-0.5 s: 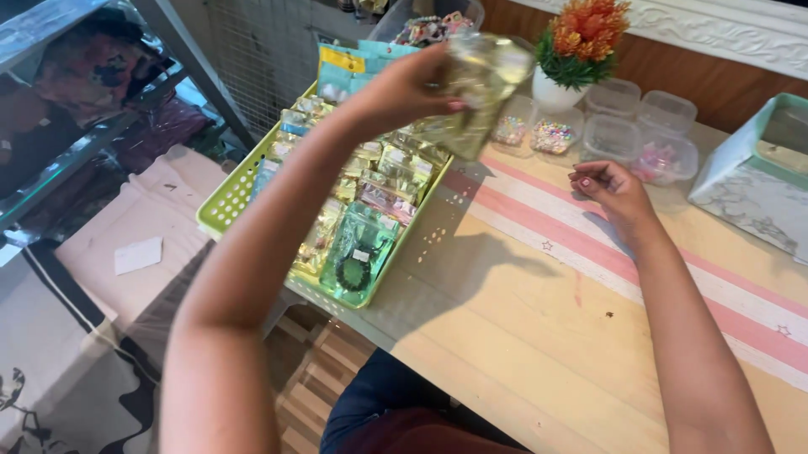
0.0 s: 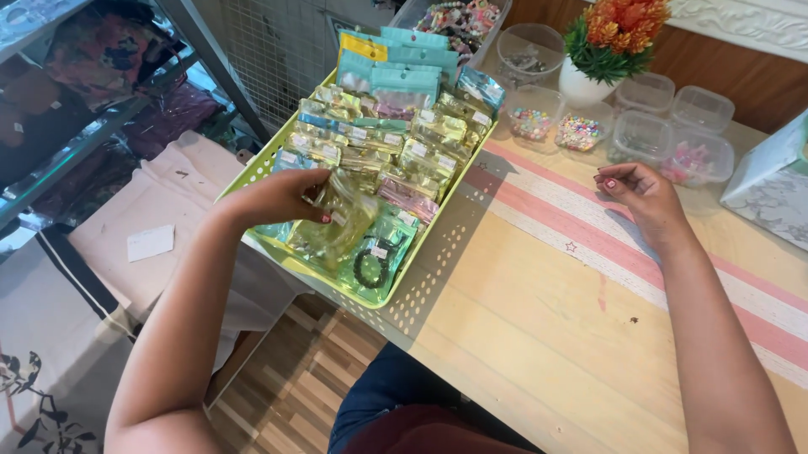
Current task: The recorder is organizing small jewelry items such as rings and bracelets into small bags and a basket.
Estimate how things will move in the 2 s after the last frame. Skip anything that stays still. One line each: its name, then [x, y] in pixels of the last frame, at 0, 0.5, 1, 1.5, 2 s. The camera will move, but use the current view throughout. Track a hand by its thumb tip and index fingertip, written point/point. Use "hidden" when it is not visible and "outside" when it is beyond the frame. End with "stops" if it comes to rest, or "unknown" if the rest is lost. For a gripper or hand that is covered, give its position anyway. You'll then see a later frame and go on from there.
gold and clear jewelry pouch: [336, 223] [321, 227] [355, 213] stops
left hand: [332, 220]/[332, 193] [314, 233]/[298, 204] [544, 193]/[537, 156] [627, 130]/[617, 142] [641, 169]/[634, 168]
right hand: [607, 183]/[604, 172] [608, 185]/[604, 174] [620, 188]/[618, 180] [643, 186]/[640, 179] outside

